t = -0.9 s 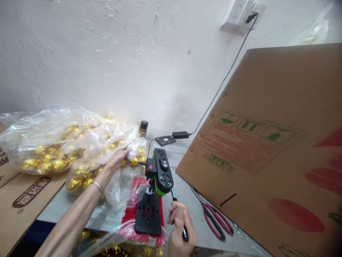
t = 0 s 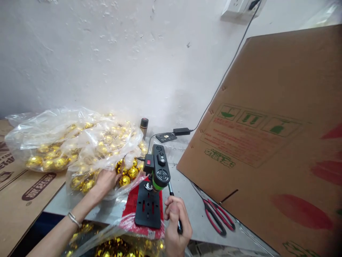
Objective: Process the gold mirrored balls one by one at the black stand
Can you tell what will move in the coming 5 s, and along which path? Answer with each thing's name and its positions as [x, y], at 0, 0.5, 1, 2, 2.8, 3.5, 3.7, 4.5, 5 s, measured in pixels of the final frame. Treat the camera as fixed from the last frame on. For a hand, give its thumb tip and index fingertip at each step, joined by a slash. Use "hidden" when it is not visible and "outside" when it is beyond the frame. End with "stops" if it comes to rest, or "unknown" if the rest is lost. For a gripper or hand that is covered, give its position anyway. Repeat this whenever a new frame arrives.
gold mirrored ball: [133, 172] [135, 170] [137, 189] [150, 199] [150, 200] [149, 201] [149, 201] [137, 215] hidden
gold mirrored ball: [125, 181] [125, 181] [125, 181] [125, 181] [125, 181] [125, 181] [125, 181] [130, 182] [140, 193]
drill press lever with black grip: [175, 209] [175, 209] [179, 202] [178, 208] [174, 214] [172, 213] [172, 213] [176, 209] [176, 209]
right hand: [173, 203]/[165, 216] [174, 203]/[165, 216] [177, 192]/[168, 207] [175, 201]/[166, 211] [173, 214]/[164, 222] [171, 214]/[161, 220] [175, 211]/[164, 221] [174, 202]/[166, 214] [174, 204]/[166, 217]

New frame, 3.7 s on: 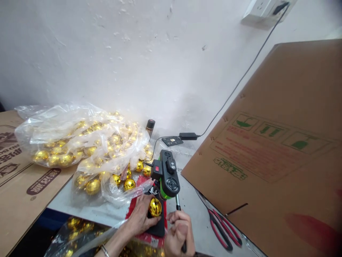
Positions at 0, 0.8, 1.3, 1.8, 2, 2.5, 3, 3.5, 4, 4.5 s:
gold mirrored ball: [155, 207] [144, 222] hidden hidden hidden hidden hidden hidden hidden hidden
gold mirrored ball: [129, 185] [134, 185] [144, 197] [150, 203] [151, 204] [154, 208] [154, 208] [155, 208] [152, 211] hidden
drill press lever with black grip: [181, 224] [186, 221] [186, 221] [185, 222] [186, 223] [188, 223] [183, 226] [182, 225] [192, 215] [187, 220]
left hand: [158, 217]/[157, 199] [133, 190]/[138, 179] [147, 204]/[146, 189] [150, 213]/[151, 195] [151, 215]/[151, 196] [151, 218]/[155, 203] [151, 219]/[154, 204] [153, 219]/[156, 202] [152, 226]/[153, 204] [126, 177]/[134, 168]
right hand: [185, 223]/[171, 232] [184, 214]/[175, 225] [184, 215]/[175, 228] [183, 216]/[176, 230] [183, 217]/[175, 231] [185, 218]/[176, 230] [181, 225]/[170, 232] [182, 226]/[169, 232] [189, 205]/[179, 218] [184, 211]/[175, 219]

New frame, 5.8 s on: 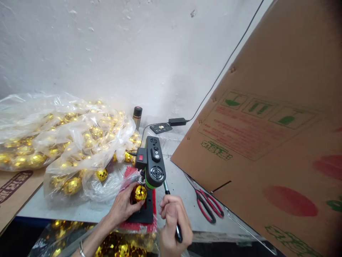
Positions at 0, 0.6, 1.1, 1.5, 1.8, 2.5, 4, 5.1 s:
gold mirrored ball: [140, 193] [143, 196] [143, 196] [142, 197] [141, 198] [135, 231] hidden hidden
gold mirrored ball: [102, 174] [102, 174] [102, 174] [102, 174] [102, 174] [101, 173] [141, 197] [142, 198]
drill press lever with black grip: [173, 211] [169, 213] [168, 213] [168, 213] [161, 214] [171, 209] [173, 211] [167, 213]
left hand: [141, 200]/[140, 185] [142, 207]/[144, 190] [142, 207]/[144, 192] [144, 206]/[145, 190] [145, 206]/[146, 189] [103, 175]/[108, 168] [140, 206]/[143, 191] [141, 208]/[144, 193]
right hand: [169, 204]/[160, 220] [169, 211]/[157, 222] [168, 217]/[156, 222] [167, 215]/[156, 222] [163, 215]/[152, 223] [169, 201]/[160, 213] [170, 205]/[161, 221] [165, 216]/[154, 223]

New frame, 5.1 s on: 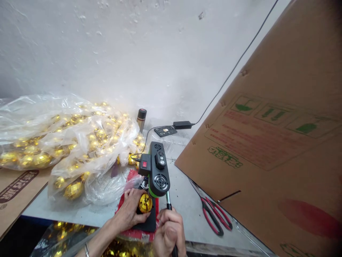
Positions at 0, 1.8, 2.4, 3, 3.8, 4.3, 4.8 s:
gold mirrored ball: [132, 159] [131, 166] [139, 198] [145, 200] [145, 204] stops
left hand: [144, 214]/[146, 198] [135, 172]/[133, 163] [140, 206]/[140, 188] [146, 208]/[146, 191] [145, 212]/[147, 195] stops
right hand: [169, 227]/[157, 233] [174, 214]/[163, 227] [173, 211]/[164, 224] [173, 215]/[162, 227] unknown

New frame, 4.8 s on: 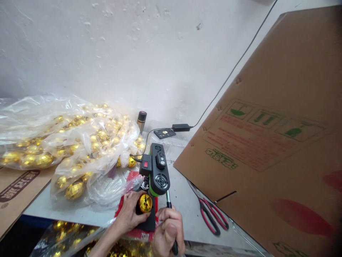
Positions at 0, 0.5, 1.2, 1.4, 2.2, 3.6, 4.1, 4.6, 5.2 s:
gold mirrored ball: [131, 162] [131, 162] [131, 162] [131, 162] [131, 162] [131, 162] hidden hidden [141, 204]
drill press lever with black grip: [172, 222] [172, 221] [172, 221] [172, 221] [168, 220] [176, 216] [175, 218] stops
left hand: [144, 212]/[146, 194] [145, 212]/[147, 194] [145, 212]/[148, 194] [145, 212]/[147, 194] [146, 213]/[148, 195] [132, 178]/[137, 176] unknown
right hand: [170, 223]/[158, 228] [173, 220]/[159, 227] [171, 221]/[159, 227] [171, 221]/[158, 227] [168, 224]/[155, 228] [174, 209]/[165, 225] [172, 212]/[162, 223] [173, 212]/[163, 227] [172, 214]/[163, 227]

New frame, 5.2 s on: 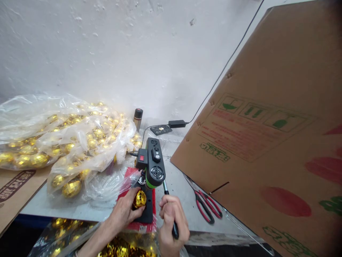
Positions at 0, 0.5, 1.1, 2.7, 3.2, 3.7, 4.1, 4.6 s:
gold mirrored ball: hidden hidden hidden [137, 161] [138, 164] [117, 176] [132, 192] [142, 196]
left hand: [140, 206]/[142, 189] [144, 204]/[145, 191] [145, 205]/[145, 193] [127, 175]/[131, 172] [144, 164]/[142, 161] [116, 172]/[121, 167] [134, 192]/[132, 183] [143, 202]/[142, 186]
right hand: [168, 204]/[159, 217] [168, 206]/[159, 217] [168, 214]/[157, 222] unknown

